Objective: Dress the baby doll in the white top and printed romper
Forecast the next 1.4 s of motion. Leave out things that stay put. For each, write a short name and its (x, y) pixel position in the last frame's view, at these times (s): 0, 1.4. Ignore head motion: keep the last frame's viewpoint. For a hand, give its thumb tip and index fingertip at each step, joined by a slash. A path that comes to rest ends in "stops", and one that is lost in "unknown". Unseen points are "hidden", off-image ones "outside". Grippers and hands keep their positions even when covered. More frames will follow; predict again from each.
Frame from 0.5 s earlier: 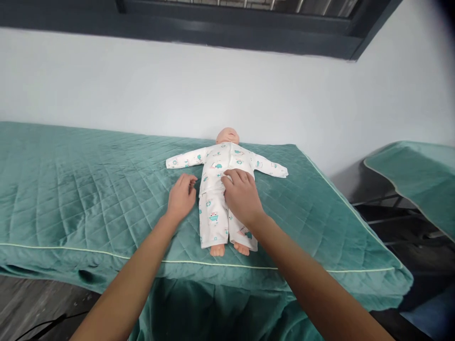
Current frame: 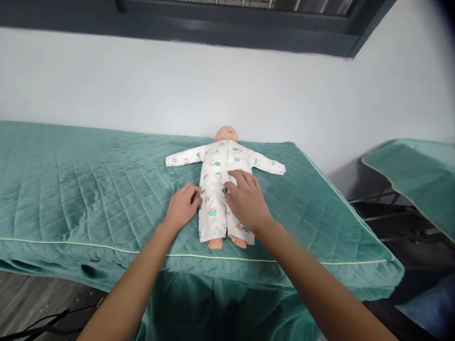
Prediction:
left hand: (197, 195)/(201, 196) (230, 235)/(234, 231)
right hand: (230, 192)/(224, 190) (252, 241)/(249, 236)

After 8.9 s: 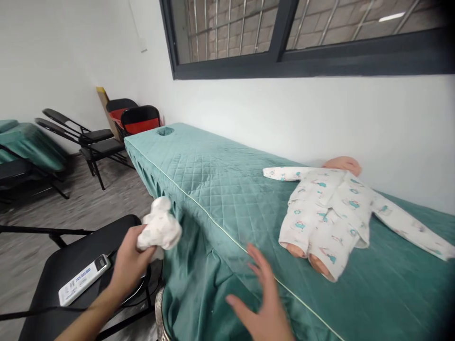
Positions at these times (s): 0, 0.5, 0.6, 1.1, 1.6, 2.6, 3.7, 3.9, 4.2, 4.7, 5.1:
white printed baby top: (336, 192) (336, 192) (336, 192) (336, 192) (336, 201) (335, 201) (335, 205) (338, 200) stops
crumpled cream-white garment: (161, 229) (267, 256) (295, 263) outside stops
left hand: (154, 242)/(150, 228) (316, 307)/(315, 268) (305, 272)/(307, 253) (331, 184)/(340, 179) (346, 175)/(353, 176) (344, 172)/(351, 172) (345, 177)/(354, 178) (346, 177)/(350, 181) (343, 183)/(351, 184) (348, 186)/(352, 187) (348, 187)/(353, 188)

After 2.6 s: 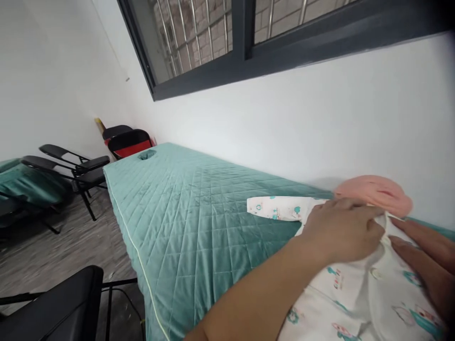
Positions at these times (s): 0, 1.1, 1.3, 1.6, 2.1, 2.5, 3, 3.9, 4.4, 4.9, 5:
white printed baby top: (370, 265) (372, 278) (376, 274) (374, 276) (372, 268) (374, 274) (368, 270) (374, 275) (369, 274) stops
left hand: (377, 217)/(389, 210) (379, 226)/(401, 226) (382, 229)/(394, 237) (379, 243)/(397, 245) (391, 252)/(402, 255) (392, 254)/(406, 260) (388, 252)/(401, 256) (399, 253)/(410, 265) (365, 266)/(376, 271) (374, 280)/(382, 281) (382, 287)/(384, 284)
right hand: (411, 258)/(383, 239) (405, 245)/(411, 230) (419, 256)/(409, 250) (407, 288)/(395, 259) (402, 286)/(402, 263) (402, 288)/(415, 268) (397, 287)/(393, 262) (417, 293)/(412, 279) (389, 294)/(392, 289) stops

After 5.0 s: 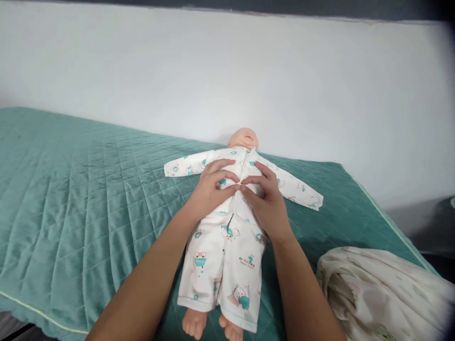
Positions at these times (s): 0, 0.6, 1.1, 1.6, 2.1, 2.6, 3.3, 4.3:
white printed baby top: (238, 182) (238, 183) (238, 182) (238, 182) (257, 173) (267, 181) (279, 196) (203, 187)
left hand: (240, 186)/(241, 184) (237, 184)/(237, 186) (237, 182)/(237, 185) (237, 181)/(241, 185) (214, 162)/(211, 163) (199, 160)/(199, 159) (206, 152)/(209, 152) (202, 152)/(206, 153)
right hand: (243, 186)/(243, 185) (245, 186)/(243, 187) (242, 187)/(242, 186) (242, 186)/(240, 187) (284, 178)/(285, 183) (270, 181)/(272, 179) (274, 165)/(268, 164) (209, 164)/(210, 160)

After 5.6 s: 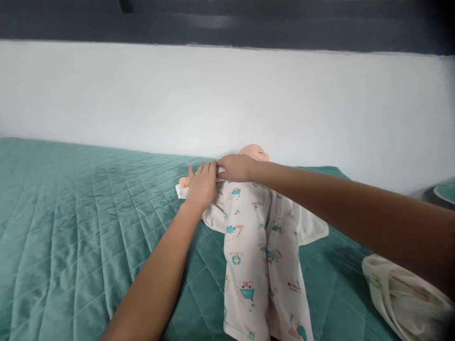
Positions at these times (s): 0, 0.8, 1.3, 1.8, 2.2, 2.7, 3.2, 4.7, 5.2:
baby doll: (257, 213) (259, 214) (246, 212) (242, 210) (238, 209) (244, 214) (252, 210) (260, 227) (260, 227)
white printed baby top: (217, 208) (298, 204) (293, 214) (292, 209) stops
printed romper pants: (264, 256) (264, 256) (264, 256) (264, 256) (264, 256) (264, 256) (254, 250) (251, 266) (253, 268)
left hand: (212, 178)/(217, 163) (275, 176)/(282, 176) (282, 195)/(283, 188) (288, 188)/(281, 174) (280, 179)/(270, 167) (287, 188)/(278, 176) (238, 182)/(231, 170) (221, 230)/(225, 228) (231, 236)/(220, 216)
right hand: (218, 174)/(217, 171) (301, 185)/(291, 175) (295, 182)/(289, 181) (306, 182)/(298, 181) (307, 180)/(302, 180) (319, 184)/(320, 171) (267, 188)/(261, 171) (277, 225)/(270, 202) (293, 244)/(280, 218)

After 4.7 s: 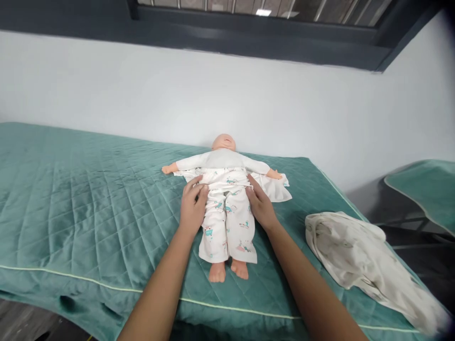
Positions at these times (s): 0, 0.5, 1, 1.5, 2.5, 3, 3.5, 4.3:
printed romper pants: (227, 212) (230, 216) (230, 217) (234, 202) (237, 208) (234, 214) (233, 223) (230, 223)
left hand: (206, 188)/(210, 190) (214, 195)/(207, 183) (214, 194)/(207, 186) (217, 180)/(214, 178) (232, 200)/(226, 189) (222, 195)/(222, 190) (222, 214)/(219, 214) (221, 206)/(213, 206)
right hand: (247, 187)/(246, 174) (256, 197)/(251, 184) (250, 204)/(252, 189) (249, 187)/(249, 174) (253, 193)/(251, 202) (254, 225)/(245, 224) (252, 220)/(247, 215) (234, 206)/(243, 207)

